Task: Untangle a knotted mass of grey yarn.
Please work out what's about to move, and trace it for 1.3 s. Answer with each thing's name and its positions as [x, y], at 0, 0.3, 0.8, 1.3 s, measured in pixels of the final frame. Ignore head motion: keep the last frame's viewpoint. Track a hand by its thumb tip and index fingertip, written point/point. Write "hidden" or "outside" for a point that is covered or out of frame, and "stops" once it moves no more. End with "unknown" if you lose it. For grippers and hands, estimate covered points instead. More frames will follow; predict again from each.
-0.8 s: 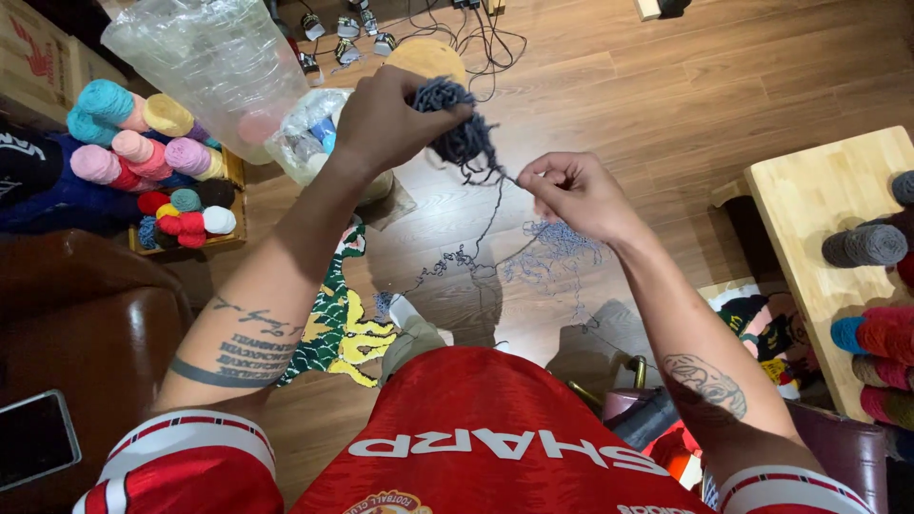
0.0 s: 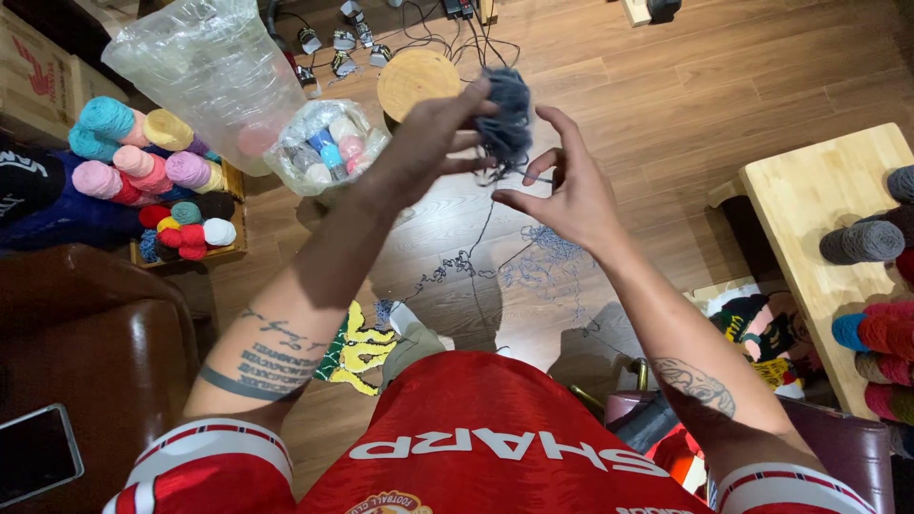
tangled grey yarn bundle: [504, 120] [524, 158] [532, 153] [498, 141]
left hand: [484, 82]/[501, 115] [513, 144]/[536, 128] [502, 164]/[529, 129] [481, 145]/[501, 107]
right hand: [495, 198]/[536, 110] [533, 174]/[515, 161] [554, 154]/[547, 134] [626, 189]/[615, 180]

